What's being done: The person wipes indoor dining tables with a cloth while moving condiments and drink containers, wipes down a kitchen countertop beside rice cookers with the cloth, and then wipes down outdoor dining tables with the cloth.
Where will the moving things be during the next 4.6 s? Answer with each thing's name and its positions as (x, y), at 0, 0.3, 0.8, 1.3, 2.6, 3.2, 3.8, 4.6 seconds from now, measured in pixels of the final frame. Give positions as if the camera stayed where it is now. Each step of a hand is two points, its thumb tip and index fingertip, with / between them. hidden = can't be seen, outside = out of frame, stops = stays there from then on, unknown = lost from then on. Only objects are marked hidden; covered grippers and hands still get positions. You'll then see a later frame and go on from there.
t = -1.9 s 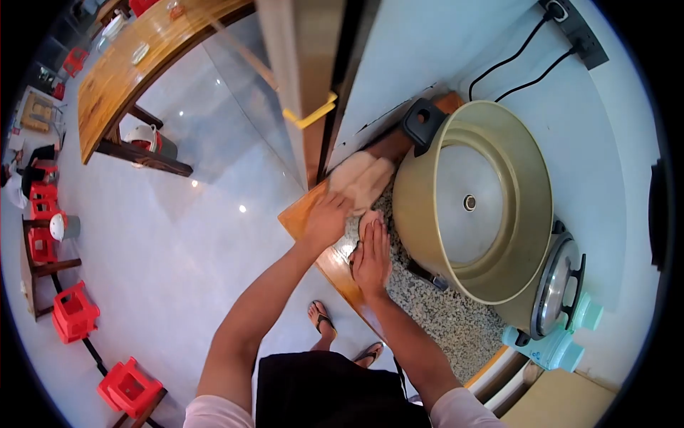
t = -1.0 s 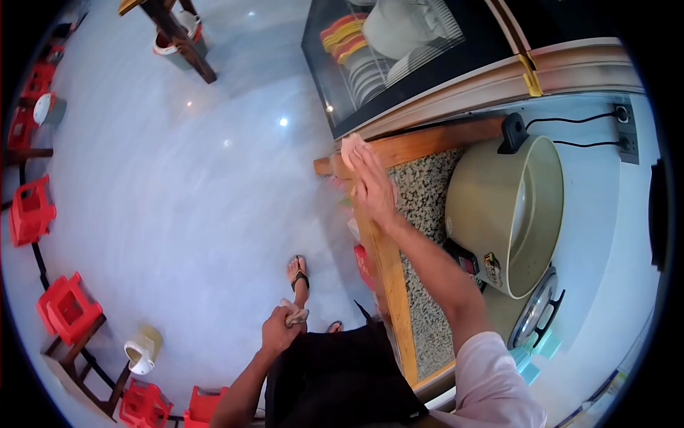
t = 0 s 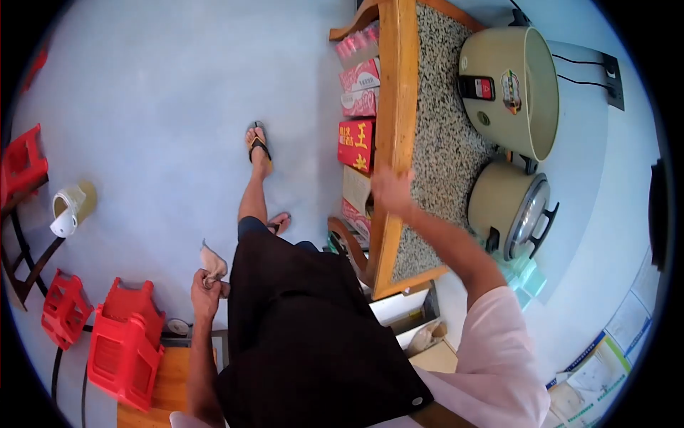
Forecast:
beige cloth: (213, 264) (208, 289) (215, 298) (240, 324) (263, 296) (221, 257) (262, 223) (406, 93)
pink-orange cloth: (387, 180) (378, 173) (369, 261) (376, 286) (443, 231) (469, 192) (455, 209) (524, 154)
left hand: (217, 283)/(212, 277) (213, 305)/(208, 304) (218, 311)/(215, 310) (244, 334)/(240, 335) (264, 309)/(256, 308) (223, 271)/(214, 267) (274, 212)/(272, 207) (418, 85)/(402, 87)
right hand: (374, 186)/(379, 183) (371, 186)/(369, 175) (370, 259)/(367, 245) (363, 294)/(364, 283) (433, 241)/(443, 231) (456, 191)/(470, 187) (451, 210)/(462, 205) (536, 152)/(531, 145)

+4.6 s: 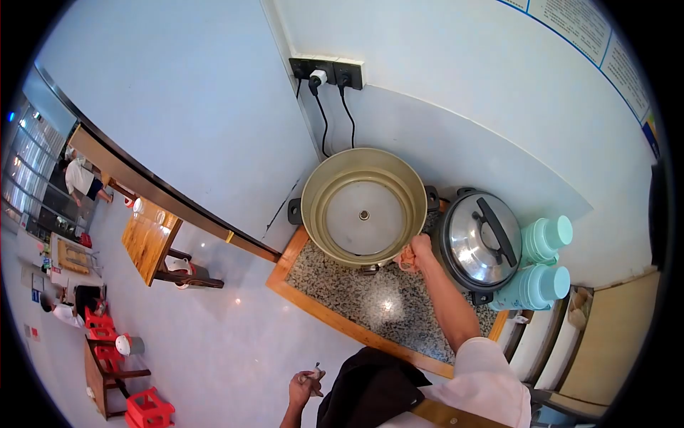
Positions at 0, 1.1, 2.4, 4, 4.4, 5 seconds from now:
beige cloth: (313, 381) outside outside hidden hidden hidden
pink-orange cloth: (408, 257) (326, 261) (289, 302) outside (331, 419) (325, 388)
left hand: (310, 379)/(313, 375) outside outside (455, 427)/(453, 424) unknown
right hand: (412, 239)/(406, 237) (322, 264)/(328, 251) (299, 298)/(294, 298) outside unknown

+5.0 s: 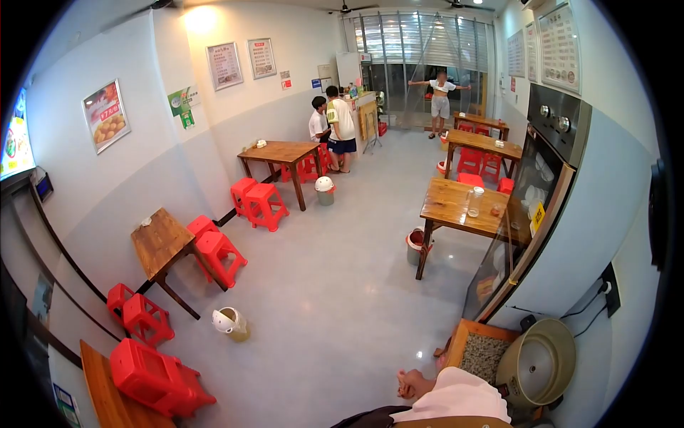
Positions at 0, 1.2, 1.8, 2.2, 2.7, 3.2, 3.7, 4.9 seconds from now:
pink-orange cloth: (405, 383) (295, 406) outside outside outside outside hidden hidden
left hand: (296, 420)/(293, 414) outside outside outside outside unknown
right hand: (398, 371)/(401, 384) (290, 397)/(287, 405) outside outside outside unknown

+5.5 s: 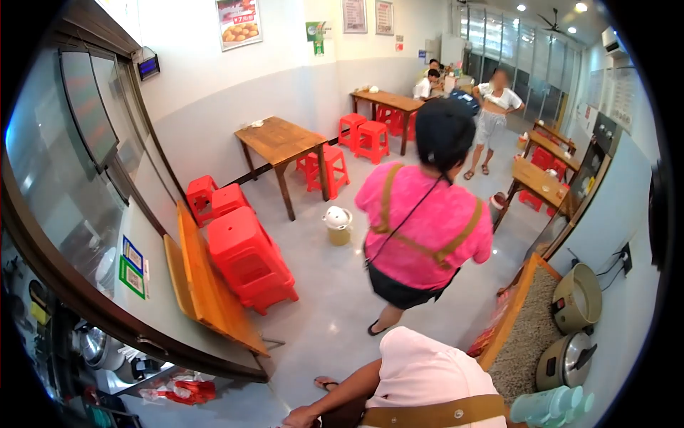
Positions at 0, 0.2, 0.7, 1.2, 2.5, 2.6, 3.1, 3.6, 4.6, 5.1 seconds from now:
beige cloth: hidden hidden outside (179, 414) (90, 403) (85, 400) hidden hidden (75, 407) hidden
pink-orange cloth: hidden hidden outside (170, 411) (88, 400) (84, 397) hidden hidden hidden (90, 426)

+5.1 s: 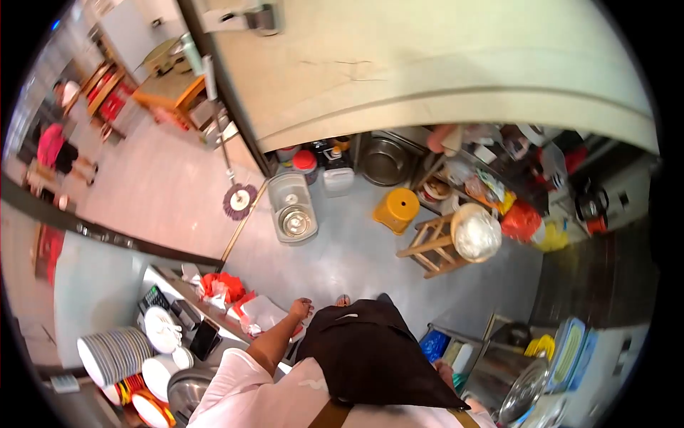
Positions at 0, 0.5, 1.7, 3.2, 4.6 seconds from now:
pink-orange cloth: (445, 373) (388, 253) (149, 127) (57, 164) (42, 193)
left hand: (308, 303)/(312, 301) (282, 280)/(284, 283) (143, 159)/(150, 162) (55, 172)/(56, 174) (40, 198)/(41, 203)
right hand: (431, 359)/(426, 364) (376, 243)/(384, 249) (144, 126)/(147, 128) (56, 158)/(56, 160) (42, 185)/(43, 186)

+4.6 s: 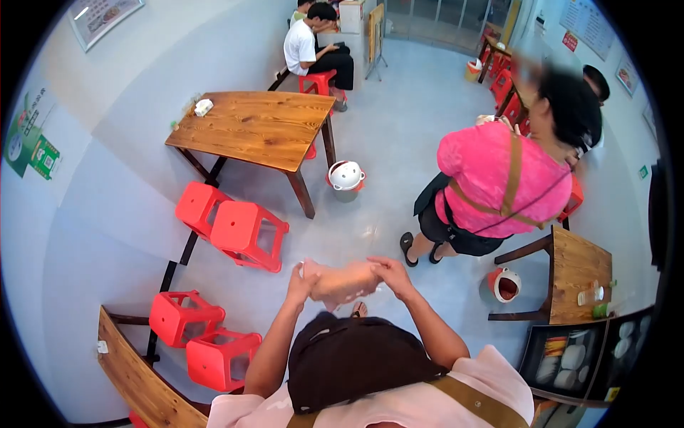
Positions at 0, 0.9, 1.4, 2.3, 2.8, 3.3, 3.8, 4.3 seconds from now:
pink-orange cloth: (342, 281) (327, 148) (314, 142) (335, 135) (344, 129) (353, 122) (366, 92) (388, 44)
left hand: (319, 275)/(303, 261) (314, 161)/(315, 155) (303, 160)/(302, 156) (325, 149)/(325, 147) (334, 137)/(333, 135) (344, 131)/(344, 130) (356, 96)/(354, 94) (377, 45)/(377, 44)
right hand: (373, 269)/(369, 260) (346, 138)/(346, 140) (328, 128)/(327, 129) (350, 126)/(349, 128) (360, 122)/(359, 125) (365, 114)/(365, 116) (382, 87)/(381, 88) (402, 45)/(402, 46)

